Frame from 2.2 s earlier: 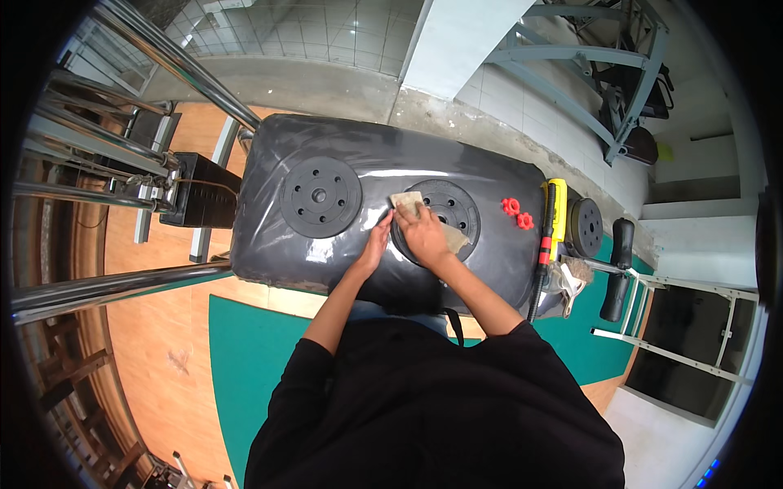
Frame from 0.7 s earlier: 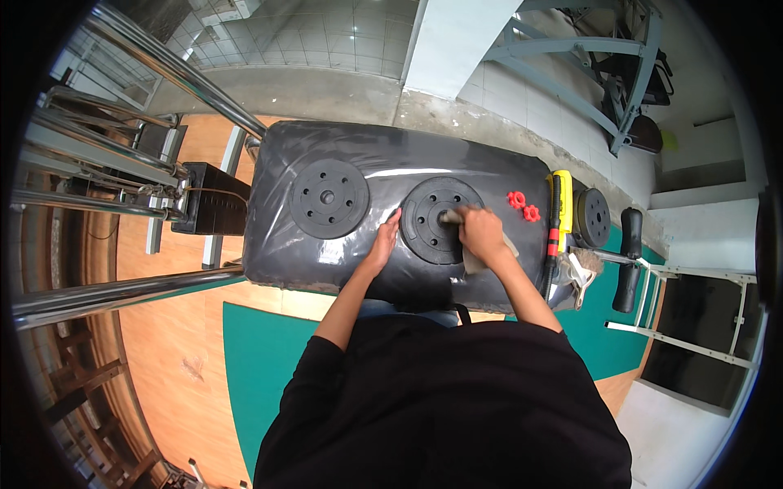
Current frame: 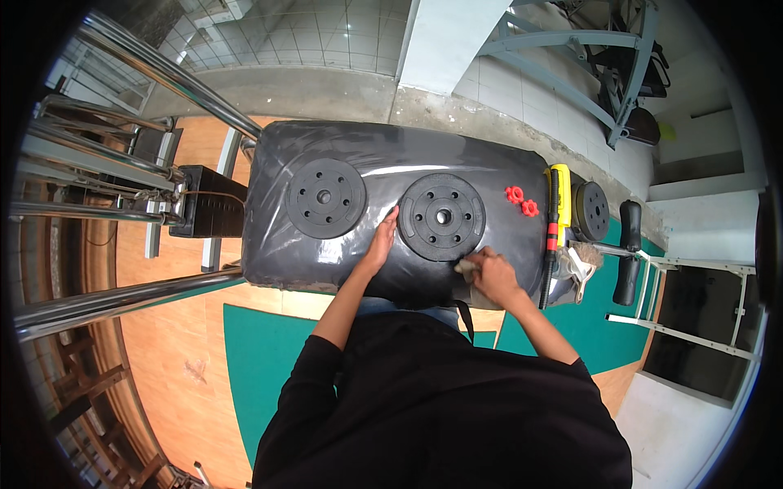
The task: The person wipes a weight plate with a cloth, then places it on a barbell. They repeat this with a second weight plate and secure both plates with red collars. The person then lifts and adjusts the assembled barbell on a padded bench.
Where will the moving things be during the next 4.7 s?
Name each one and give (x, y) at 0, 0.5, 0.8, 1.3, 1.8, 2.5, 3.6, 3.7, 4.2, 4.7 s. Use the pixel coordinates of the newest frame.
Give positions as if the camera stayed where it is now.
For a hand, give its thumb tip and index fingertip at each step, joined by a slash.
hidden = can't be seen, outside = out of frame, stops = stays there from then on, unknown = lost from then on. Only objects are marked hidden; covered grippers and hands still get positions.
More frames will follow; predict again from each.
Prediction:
beige cloth: (472, 276) (426, 214) (457, 274) (432, 206) (431, 207) (466, 272) (472, 193) (473, 197) (476, 212) (463, 216)
left hand: (387, 216)/(395, 207) (386, 213)/(395, 205) (387, 215)/(395, 205) (387, 213)/(395, 203) (393, 216)/(396, 205) (406, 227)/(392, 207) (403, 225)/(385, 200) (404, 225)/(387, 199) (406, 226)/(389, 201) (399, 197)/(383, 204)
right hand: (475, 274)/(464, 255) (422, 228)/(411, 206) (427, 276)/(423, 259) (412, 213)/(412, 189) (424, 212)/(421, 191) (461, 250)/(452, 236) (471, 167)/(462, 161) (465, 179)/(461, 160) (443, 227)/(438, 210) (459, 198)/(462, 173)

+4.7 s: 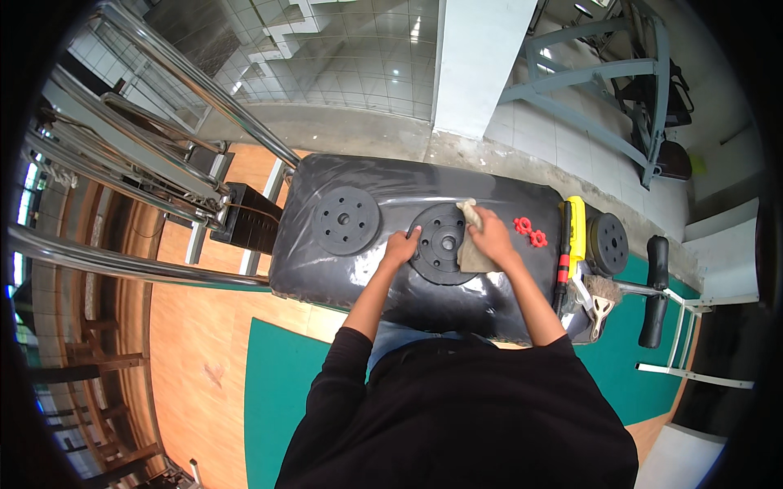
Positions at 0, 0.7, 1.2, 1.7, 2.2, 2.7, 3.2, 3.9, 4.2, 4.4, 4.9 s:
large black weight plate: (448, 243) (450, 245) (449, 243) (449, 245) (451, 246) (466, 242) (465, 251) (470, 262) (463, 261) (450, 259) (382, 300)
beige cloth: (473, 247) (483, 283) (490, 236) (481, 280) (462, 305) (490, 284) (471, 231) (495, 265) (507, 280) stops
left hand: (417, 227)/(404, 235) (411, 225)/(404, 239) (409, 225)/(404, 237) (414, 227)/(401, 236) (447, 225)/(413, 223) (451, 249)/(432, 228) (456, 255)/(454, 234) (448, 272)/(432, 252) (445, 271)/(425, 252) (437, 270)/(418, 246) (373, 296)/(357, 288)
right hand: (470, 229)/(474, 206) (478, 295)/(465, 279) (488, 244)/(479, 221) (483, 290)/(476, 265) (470, 279)/(469, 273) (505, 255)/(489, 253) (468, 246)/(473, 228) (489, 265)/(502, 256) (475, 299)/(482, 290) (436, 307)/(436, 312) (400, 306)/(387, 311)

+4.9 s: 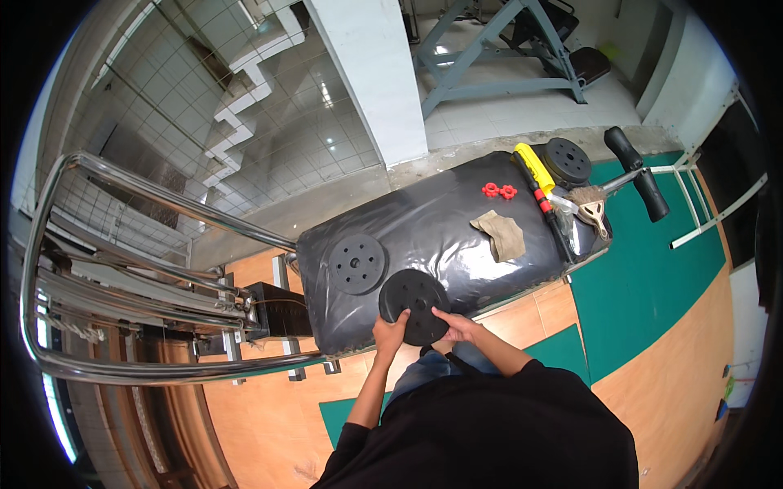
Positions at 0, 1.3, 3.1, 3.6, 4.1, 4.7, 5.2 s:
large black weight plate: (415, 307) (568, 155) stops
small black weight plate: (356, 263) (356, 263) (356, 263) (356, 265) (395, 257) (444, 239) (445, 234)
left hand: (407, 310)/(392, 314) (556, 157)/(542, 164) (387, 268)/(386, 272) (350, 325)/(352, 328) (362, 315)/(363, 318) (441, 276)/(416, 253) (461, 286)/(444, 260)
right hand: (435, 310)/(427, 322) (578, 171)/(585, 185) (455, 239)/(456, 235) (372, 300)/(362, 269) (404, 295)/(401, 262) (445, 282)/(444, 247) (548, 239)/(566, 230)

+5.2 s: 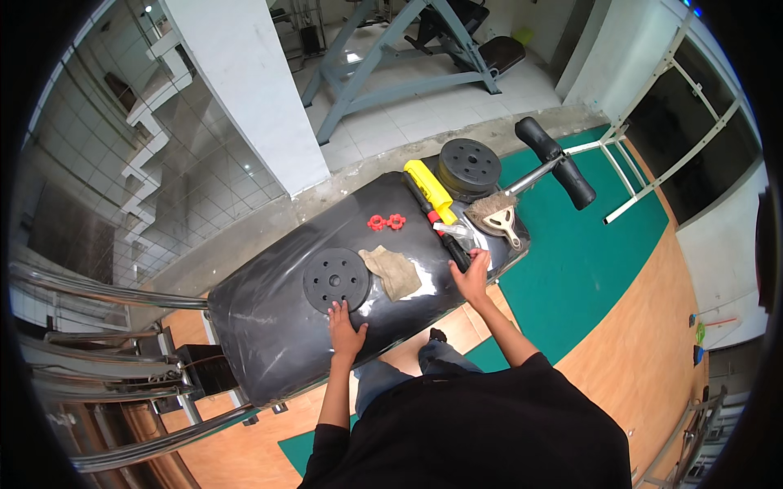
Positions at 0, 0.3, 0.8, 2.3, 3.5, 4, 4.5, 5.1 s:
beige cloth: (393, 271) (393, 271) (393, 271) (393, 271) (393, 271) (391, 266) (390, 268) (374, 298)
clear spray bottle: (459, 235) (463, 233) (480, 227) (384, 335) (476, 232) (455, 235) stops
left hand: (366, 325)/(343, 302) (363, 323)/(340, 302) (362, 323)/(341, 303) (311, 325)/(311, 318) (379, 292)/(377, 286) (406, 289)/(381, 272) (403, 292)/(389, 267) (378, 302)/(363, 289)
right hand: (451, 264)/(470, 252) (453, 241)/(456, 224) (471, 223)/(482, 206) (370, 324)/(381, 323) (458, 232)/(460, 220) (439, 254)/(457, 223) (433, 295)/(436, 277) (380, 282)/(373, 292)

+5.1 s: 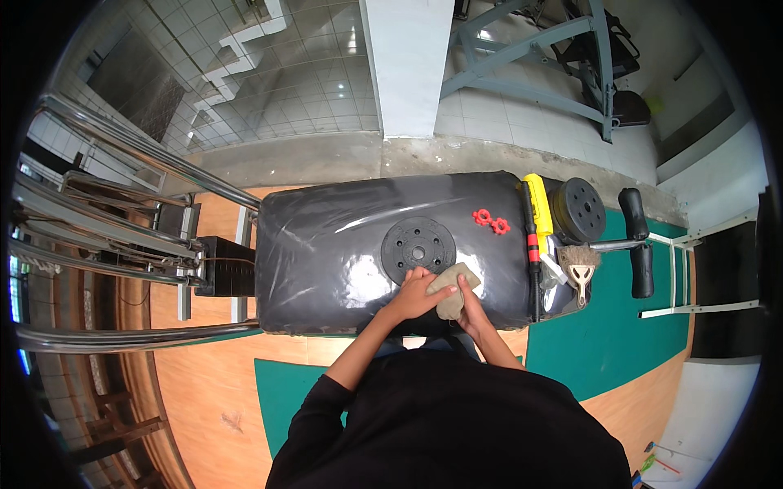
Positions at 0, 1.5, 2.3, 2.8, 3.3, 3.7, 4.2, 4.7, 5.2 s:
beige cloth: (451, 290) (431, 259) (447, 249) (468, 245) (465, 283) (447, 285) (447, 248) (456, 242) (420, 240)
left hand: (450, 294)/(438, 272) (408, 288)/(410, 244) (416, 260)/(405, 225) (412, 291)/(397, 232) (411, 293)/(399, 234) (410, 292)/(398, 233) (396, 284)/(400, 230) (398, 285)/(391, 236) (400, 280)/(383, 235)
right hand: (460, 275)/(445, 279) (442, 290)/(431, 277) (429, 253)/(415, 236) (467, 245)/(460, 227) (464, 282)/(458, 264) (450, 298)/(447, 278) (439, 245)/(441, 230) (447, 233)/(452, 217) (424, 243)/(434, 234)

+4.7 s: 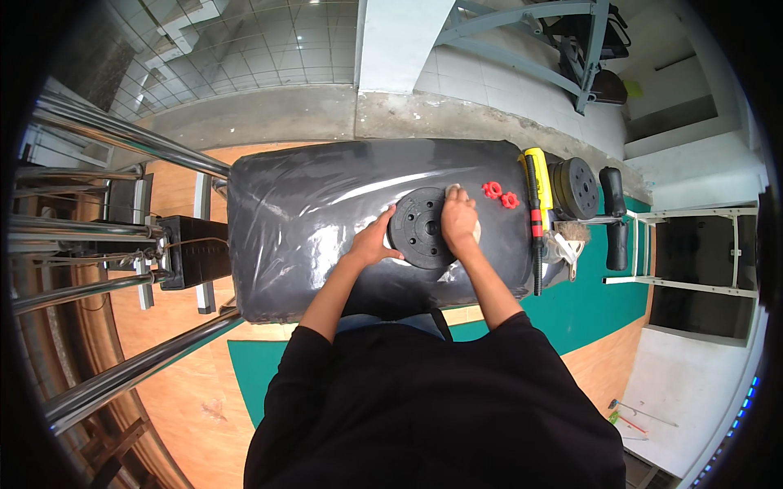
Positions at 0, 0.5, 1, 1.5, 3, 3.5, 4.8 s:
beige cloth: (466, 215) (438, 214) (441, 232) (434, 226) (447, 244) (467, 246) (467, 215)
left hand: (402, 261)/(391, 205) (403, 254)/(384, 204) (401, 259)/(388, 223) (402, 258)/(387, 221) (391, 233)/(388, 220) (392, 239)/(387, 221) (387, 243)/(386, 227)
right hand: (451, 203)/(457, 186) (436, 216)/(444, 206) (408, 220)/(403, 201) (406, 225)/(393, 213) (420, 239)/(407, 225) (448, 238)/(439, 221) (462, 215)/(454, 200)

